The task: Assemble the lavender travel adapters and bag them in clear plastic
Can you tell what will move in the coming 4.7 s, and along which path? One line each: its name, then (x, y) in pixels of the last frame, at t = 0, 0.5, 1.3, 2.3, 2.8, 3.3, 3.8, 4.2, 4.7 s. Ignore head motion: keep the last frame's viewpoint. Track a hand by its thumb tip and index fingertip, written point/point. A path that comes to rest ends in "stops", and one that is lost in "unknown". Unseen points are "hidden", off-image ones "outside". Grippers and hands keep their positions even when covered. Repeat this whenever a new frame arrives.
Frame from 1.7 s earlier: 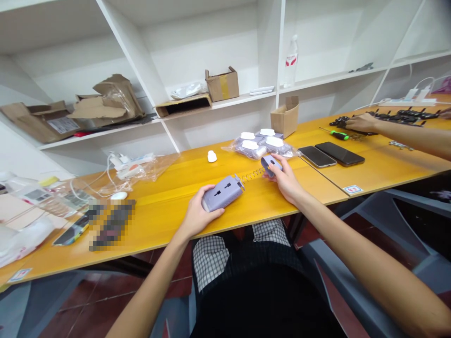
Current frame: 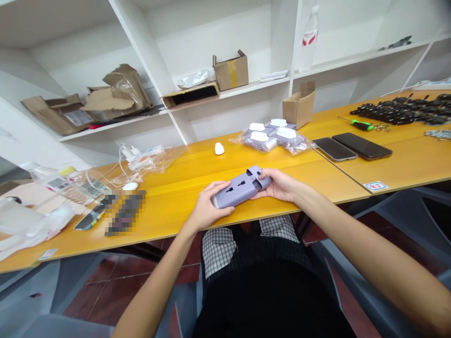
right hand: (256, 177)/(250, 173) (252, 178)/(249, 174) (248, 179)/(250, 167) (249, 174)/(248, 170) (259, 157)/(247, 170) (256, 165)/(249, 171) stops

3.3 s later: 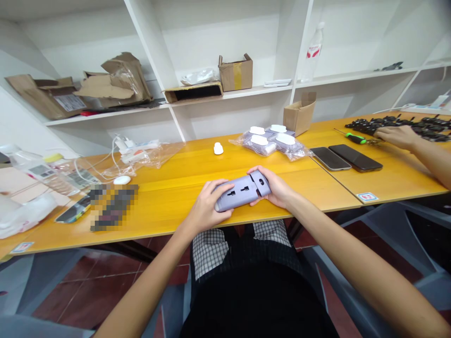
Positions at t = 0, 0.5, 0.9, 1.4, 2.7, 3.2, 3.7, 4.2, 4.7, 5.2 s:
lavender adapter body: (236, 193) (237, 194) (237, 194) (237, 194) (233, 191) (237, 195) (228, 186) (223, 187) stops
lavender end cap with spring: (260, 183) (261, 185) (260, 188) (260, 187) (255, 183) (266, 187) (279, 175) (285, 171) (289, 169) (290, 170)
white oval piece: (218, 147) (218, 147) (218, 147) (218, 147) (218, 147) (218, 147) (218, 147) (220, 149) (213, 159) (213, 159)
left hand: (229, 208)/(236, 186) (232, 210)/(237, 187) (231, 210)/(237, 187) (232, 210)/(237, 188) (230, 208)/(228, 182) (231, 212)/(233, 187) (227, 200)/(224, 182) (222, 156)/(225, 147) (215, 165)/(213, 158) (212, 159)/(211, 161)
right hand: (256, 168)/(249, 173) (258, 169)/(251, 176) (257, 169)/(250, 177) (257, 169)/(250, 176) (258, 178)/(257, 172) (262, 201)/(258, 179) (274, 180)/(272, 170) (281, 177)/(282, 167) (281, 172)/(286, 164) (227, 170)/(225, 158)

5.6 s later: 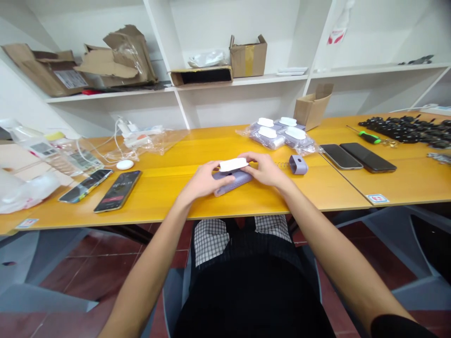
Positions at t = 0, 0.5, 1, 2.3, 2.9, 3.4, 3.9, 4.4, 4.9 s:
white oval piece: (233, 164) (236, 166) (238, 171) (239, 173) (240, 174) (243, 178) (240, 178) stops
left hand: (234, 178)/(230, 167) (233, 186)/(232, 163) (234, 191)/(235, 164) (233, 195)/(236, 167) (233, 195)/(238, 168) (234, 198)/(239, 170) (233, 198)/(239, 169) stops
right hand: (243, 167)/(236, 160) (252, 170)/(237, 158) (245, 176)/(236, 167) (246, 175)/(236, 170) (254, 176)/(240, 171) (256, 184)/(247, 177) (254, 184)/(248, 178) (253, 184)/(243, 171) (252, 183)/(242, 168)

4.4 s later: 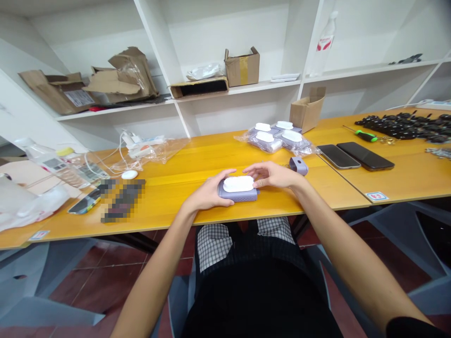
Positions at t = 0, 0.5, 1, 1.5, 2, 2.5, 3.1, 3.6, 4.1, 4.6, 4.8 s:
lavender end cap with spring: (298, 166) (298, 166) (298, 166) (298, 166) (297, 166) (292, 165) (280, 168) (277, 167) (269, 169) (259, 176) (258, 175)
white oval piece: (238, 183) (237, 183) (236, 184) (231, 177) stops
left hand: (234, 203)/(238, 172) (233, 203)/(237, 172) (233, 203)/(238, 173) (232, 197)/(230, 168) stops
right hand: (252, 188)/(242, 176) (251, 187)/(241, 173) (249, 187)/(239, 168) (242, 192)/(237, 174) (283, 159)/(287, 152) (285, 168)/(287, 159) (277, 168)/(275, 160) (275, 167)/(274, 159) (266, 170)/(267, 162) (253, 175)/(254, 167) (252, 175)/(253, 167)

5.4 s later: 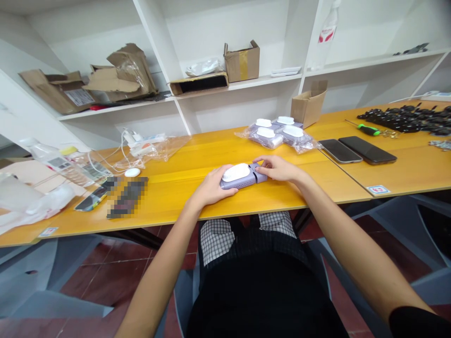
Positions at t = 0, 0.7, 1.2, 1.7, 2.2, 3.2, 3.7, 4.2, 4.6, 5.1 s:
right hand: (255, 170)/(252, 164) (258, 168)/(253, 164) (259, 167)/(254, 163) (258, 167)/(254, 163) (257, 167)/(253, 163) (253, 168)/(245, 165) (257, 184)/(247, 165) stops

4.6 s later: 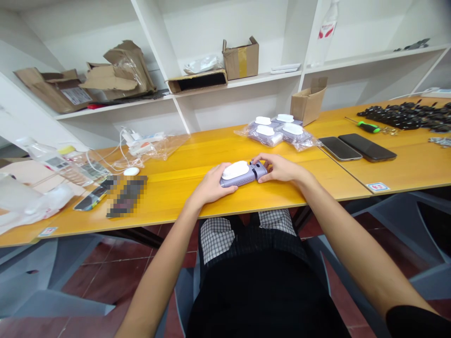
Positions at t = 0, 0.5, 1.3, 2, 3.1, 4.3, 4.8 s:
right hand: (258, 182)/(253, 166) (259, 182)/(254, 165) (258, 180)/(252, 165) (255, 184)/(249, 171) (255, 186)/(247, 161) (256, 190)/(245, 165) (255, 182)/(245, 158)

